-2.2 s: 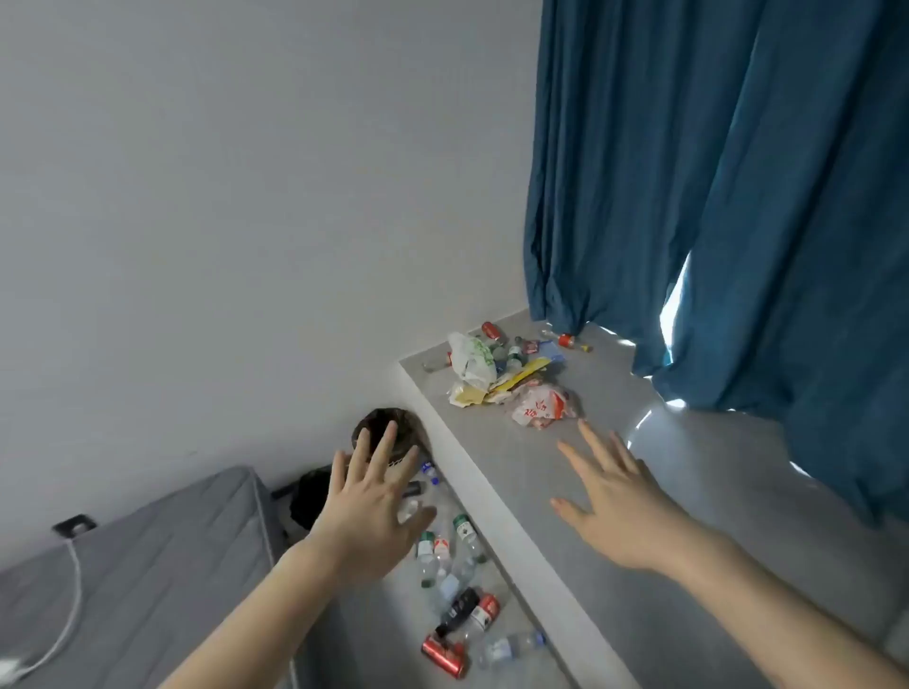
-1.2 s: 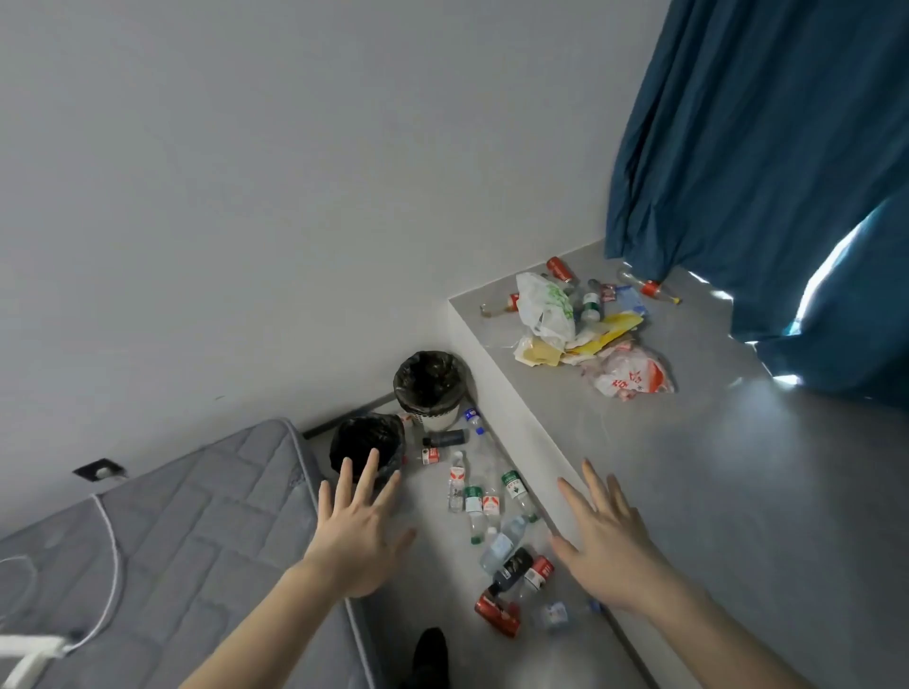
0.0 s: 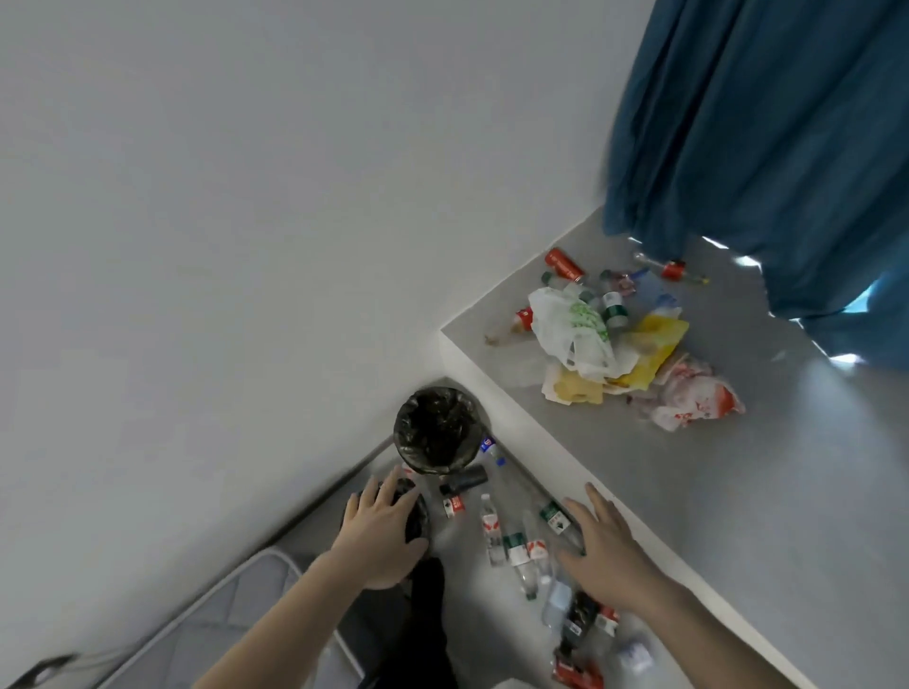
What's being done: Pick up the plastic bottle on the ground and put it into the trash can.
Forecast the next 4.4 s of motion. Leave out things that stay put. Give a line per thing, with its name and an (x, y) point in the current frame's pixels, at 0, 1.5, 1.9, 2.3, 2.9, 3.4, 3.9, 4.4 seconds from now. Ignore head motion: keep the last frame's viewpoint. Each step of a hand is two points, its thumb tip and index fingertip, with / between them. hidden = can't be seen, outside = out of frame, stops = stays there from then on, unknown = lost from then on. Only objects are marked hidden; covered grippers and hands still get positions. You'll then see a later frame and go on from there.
small red-capped bottle with red and white label: (450, 506) (450, 506) (450, 506) (450, 506) (450, 506) (477, 515) (451, 546) (344, 518)
white-capped bottle with orange and white label: (491, 530) (491, 530) (491, 530) (491, 530) (487, 518) (494, 521) (492, 536) (449, 497)
left hand: (424, 537)/(417, 481) (438, 490)/(445, 468) (456, 503)/(457, 489) (445, 535)/(449, 516) (444, 540)/(447, 527) (466, 550)/(468, 545) (443, 555)/(447, 543) (343, 508)/(337, 502)
right hand: (550, 536)/(567, 495) (547, 520)/(560, 498) (526, 536)/(533, 522) (490, 542)/(498, 522) (479, 546)/(477, 518) (478, 538)/(486, 518) (478, 535)/(491, 527) (439, 501)/(448, 484)

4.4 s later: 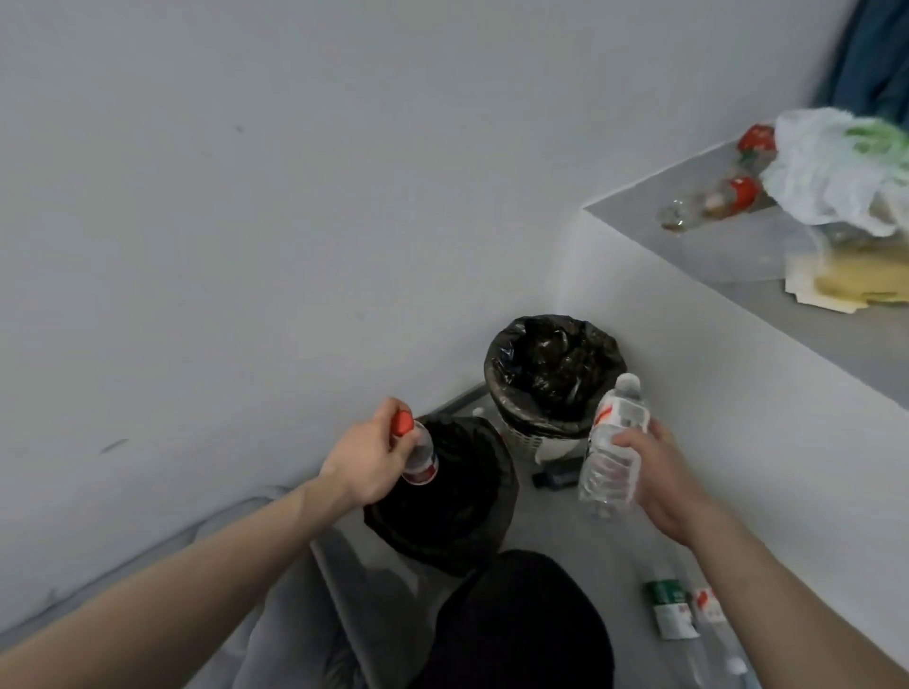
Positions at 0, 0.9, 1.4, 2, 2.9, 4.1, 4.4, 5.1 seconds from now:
small red-capped bottle with red and white label: (416, 452) (446, 463) stops
white-capped bottle with orange and white label: (614, 448) (524, 440) (490, 449) (474, 488) (469, 466) stops
left hand: (417, 431)/(406, 420) (442, 458)/(436, 446) (386, 458)/(388, 440) (360, 483)/(342, 493) (358, 485)/(340, 497) outside outside outside
right hand: (610, 442)/(615, 423) (514, 437)/(527, 412) (478, 450)/(492, 424) (482, 477)/(473, 472) (463, 472)/(465, 439) outside outside outside

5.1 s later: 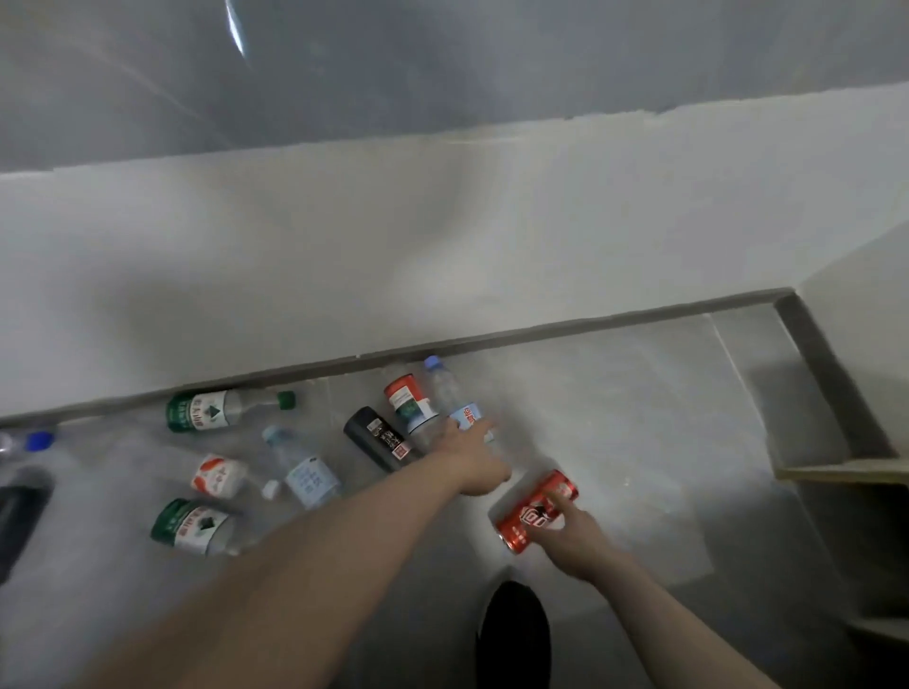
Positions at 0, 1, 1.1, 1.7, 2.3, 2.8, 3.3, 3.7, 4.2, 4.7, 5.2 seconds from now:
clear bottle with blue cap and blue-pink label: (463, 413) (126, 622) outside hidden hidden hidden hidden hidden outside outside outside
red soda can: (537, 511) (433, 561) (297, 629) hidden hidden hidden hidden outside outside outside outside
left hand: (502, 469)/(493, 417) outside unknown
right hand: (532, 534)/(547, 495) outside/(365, 611) outside unknown

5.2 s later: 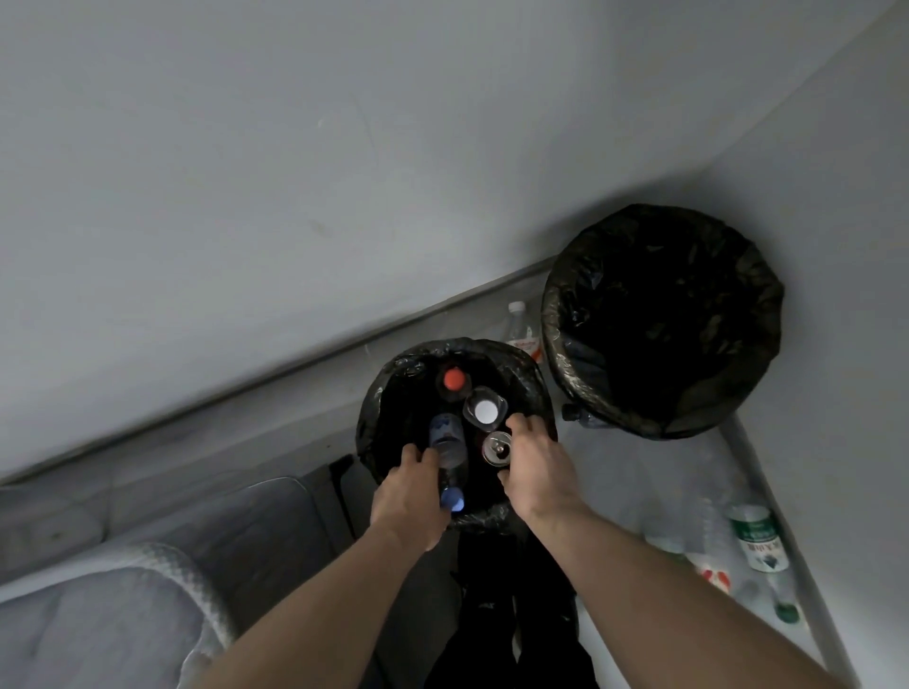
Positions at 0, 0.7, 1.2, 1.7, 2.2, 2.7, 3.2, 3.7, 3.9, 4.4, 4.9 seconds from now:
clear bottle with blue cap and blue-pink label: (449, 457) (459, 457) (454, 450) (430, 412) (435, 431) (440, 456) stops
bottle with pale blue cap and label: (724, 649) (724, 649) (724, 649) (724, 649) (724, 649) (724, 649) (724, 649) (724, 649) (724, 649) (724, 649) outside
left hand: (446, 504)/(431, 463) (439, 487)/(472, 445) (460, 510)/(488, 484) (423, 431)/(431, 407) (431, 458)/(432, 402) (463, 533)/(466, 472) outside/(672, 647) outside outside outside outside
right hand: (504, 471)/(511, 423) (536, 485)/(535, 439) (546, 508)/(542, 463) (554, 495)/(552, 443) (579, 518)/(583, 448) outside/(724, 600) outside outside outside outside outside

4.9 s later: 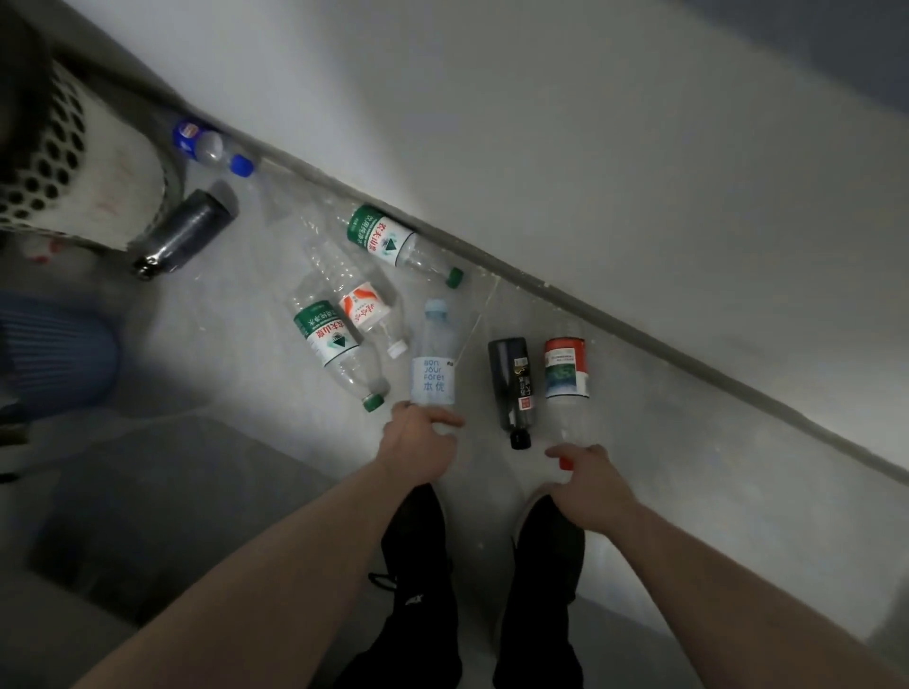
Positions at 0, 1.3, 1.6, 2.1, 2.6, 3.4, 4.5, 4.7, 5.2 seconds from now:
bottle with pale blue cap and label: (433, 365) hidden hidden hidden hidden outside outside outside outside
large red-capped bottle with red picture label: (567, 386) hidden hidden hidden hidden outside outside outside outside

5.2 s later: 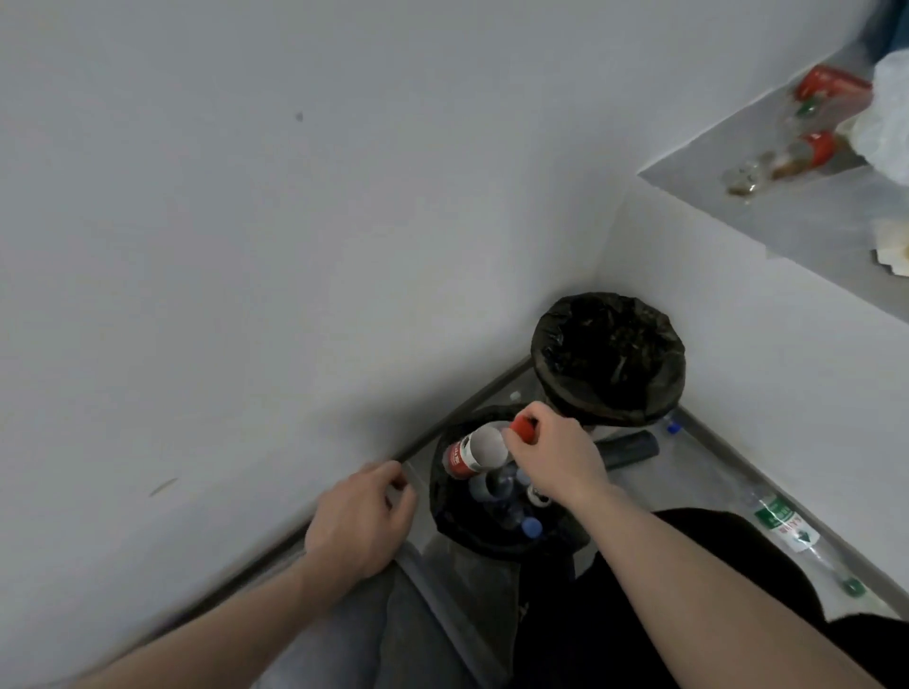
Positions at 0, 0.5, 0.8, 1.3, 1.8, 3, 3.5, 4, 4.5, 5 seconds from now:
green-capped bottle with green and white label: (747, 604) (747, 604) (747, 604) (747, 604) (747, 604) (747, 604) (747, 604) (753, 596) outside outside
white-capped bottle with orange and white label: (774, 570) (774, 570) (774, 570) (774, 570) (774, 570) (774, 570) (774, 570) (808, 579) outside hidden
left hand: (410, 487)/(401, 494) (413, 488)/(402, 495) (413, 488)/(401, 494) (408, 486)/(408, 473) (515, 373)/(519, 322) (867, 566)/(842, 553) (748, 634)/(770, 635) (788, 643)/(783, 642) outside unknown
right hand: (504, 430)/(520, 433) (489, 450)/(502, 441) (487, 449)/(480, 423) (505, 451)/(511, 407) (681, 404)/(673, 348) outside (830, 632)/(839, 611) (831, 631)/(826, 629) outside unknown

